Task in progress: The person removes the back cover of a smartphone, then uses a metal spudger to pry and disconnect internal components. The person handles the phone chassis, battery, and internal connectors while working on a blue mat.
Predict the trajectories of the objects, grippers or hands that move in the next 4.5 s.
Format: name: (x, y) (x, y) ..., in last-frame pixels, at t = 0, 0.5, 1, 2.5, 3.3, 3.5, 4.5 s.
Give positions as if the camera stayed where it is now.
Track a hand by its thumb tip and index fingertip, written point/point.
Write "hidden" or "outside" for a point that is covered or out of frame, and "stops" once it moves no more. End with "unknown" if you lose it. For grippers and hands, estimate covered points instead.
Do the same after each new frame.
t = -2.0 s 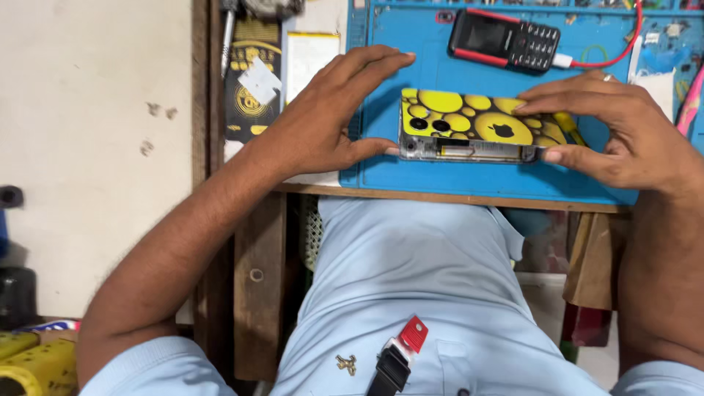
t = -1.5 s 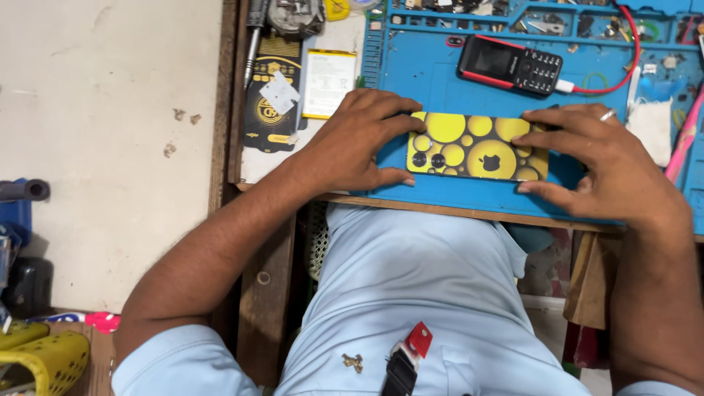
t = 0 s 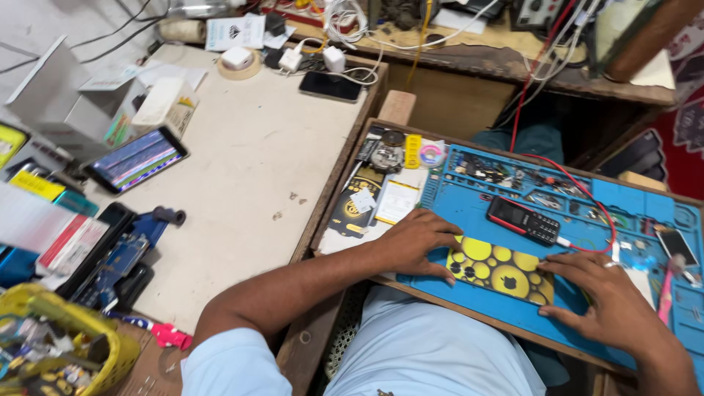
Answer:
left hand: (450, 285)/(458, 250) (457, 283)/(460, 249) (452, 288)/(472, 240) (450, 269)/(464, 228) (445, 283)/(465, 226) (455, 284)/(469, 228) (450, 278)/(460, 247)
right hand: (539, 314)/(544, 265) (546, 315)/(549, 266) (551, 320)/(556, 268) (555, 309)/(559, 255) (560, 319)/(565, 255) (563, 311)/(564, 256) (546, 290)/(550, 254)

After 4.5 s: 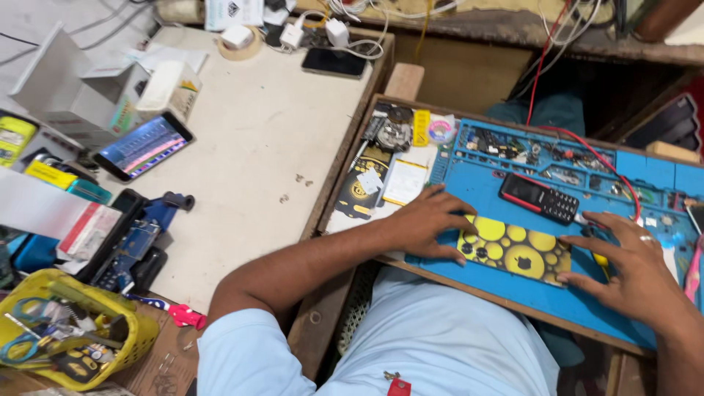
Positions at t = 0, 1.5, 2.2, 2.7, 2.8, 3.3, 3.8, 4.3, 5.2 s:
yellow-handled screwdriver: (601, 260) (601, 260) (601, 260) (601, 260) (601, 260) (601, 260) (601, 260) (601, 260) (566, 185)
left hand: (459, 268)/(471, 235) (462, 264)/(469, 238) (461, 260)/(472, 233) (461, 261)/(476, 234) (455, 258)/(471, 231) (447, 253)/(471, 223) (452, 253)/(470, 228) (455, 264)/(475, 238) (449, 268)/(468, 240)
right hand: (561, 280)/(567, 243) (555, 287)/(545, 264) (517, 277)/(505, 263) (542, 283)/(532, 268) (548, 277)/(536, 262) (561, 272)/(562, 258) (580, 289)/(574, 257) (602, 305)/(632, 285) (576, 197)/(579, 182)

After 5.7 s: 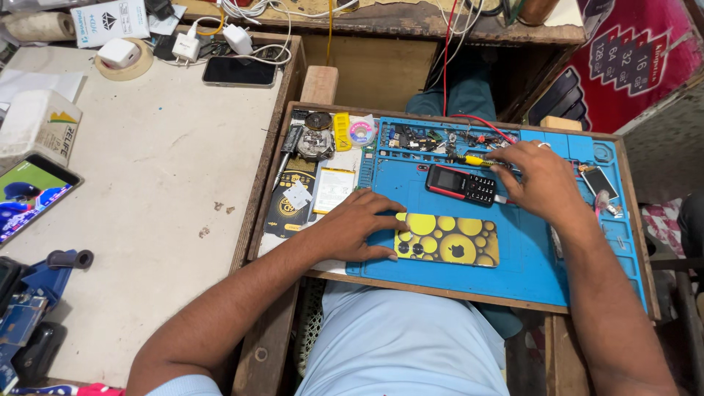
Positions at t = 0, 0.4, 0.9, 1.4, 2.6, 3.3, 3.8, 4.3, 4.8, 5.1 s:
folded white cloth: (558, 244) (558, 244) (558, 244) (558, 244) (558, 244) (558, 244) (565, 232) (552, 170) (345, 148) (329, 165)
right hand: (494, 172)/(492, 157) (496, 193)/(486, 183) (490, 190)/(486, 181) (500, 179)/(498, 171) (502, 182)/(501, 170) (521, 179)/(513, 171) (565, 259)/(568, 234) (559, 187)/(560, 177) (350, 166)/(356, 154) (355, 181)/(357, 157)

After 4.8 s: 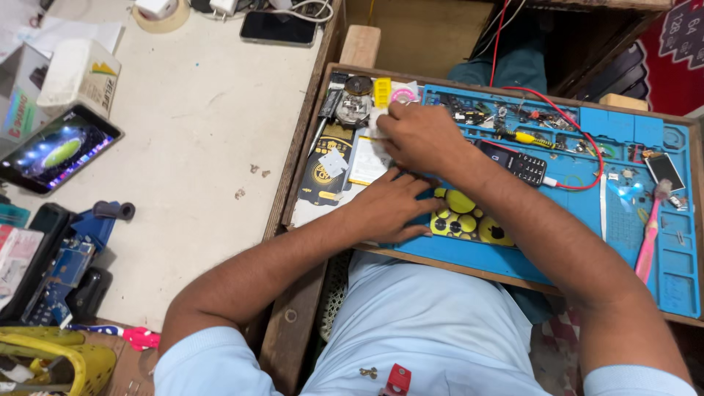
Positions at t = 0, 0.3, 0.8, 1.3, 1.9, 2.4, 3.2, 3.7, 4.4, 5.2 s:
folded white cloth: (380, 123) (358, 144) stops
left hand: (425, 233)/(440, 205) (422, 242)/(436, 213) (414, 243)/(427, 219) (417, 236)/(433, 206) (410, 232)/(422, 195) (397, 229)/(409, 197) (401, 242)/(411, 210) (408, 242)/(418, 207) (415, 250)/(423, 216) (412, 247)/(418, 214)
right hand: (383, 143)/(390, 130) (390, 159)/(392, 133) (435, 321)/(412, 322) (420, 314)/(410, 307) (483, 250)/(486, 206) (510, 257)/(514, 215) (505, 262)/(502, 211) (499, 255)/(500, 204) (525, 247)/(522, 194) (521, 253)/(524, 199)

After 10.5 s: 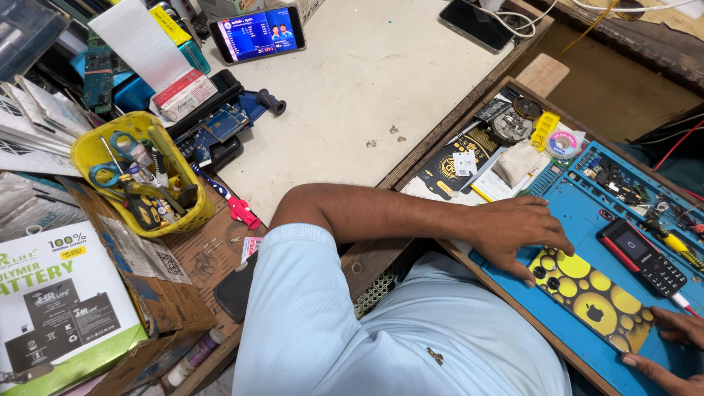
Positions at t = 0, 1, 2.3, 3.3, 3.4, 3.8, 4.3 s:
left hand: (526, 289)/(570, 253) (526, 288)/(570, 254) (530, 292)/(552, 265) (531, 273)/(571, 244) (529, 273)/(568, 245) (525, 272)/(566, 245) (520, 272)/(557, 247)
right hand: (618, 358)/(650, 304) (608, 353)/(645, 303) (612, 358)/(643, 310) (620, 363)/(653, 313) (618, 361)/(653, 312) (617, 361)/(652, 310) (619, 364)/(651, 319)

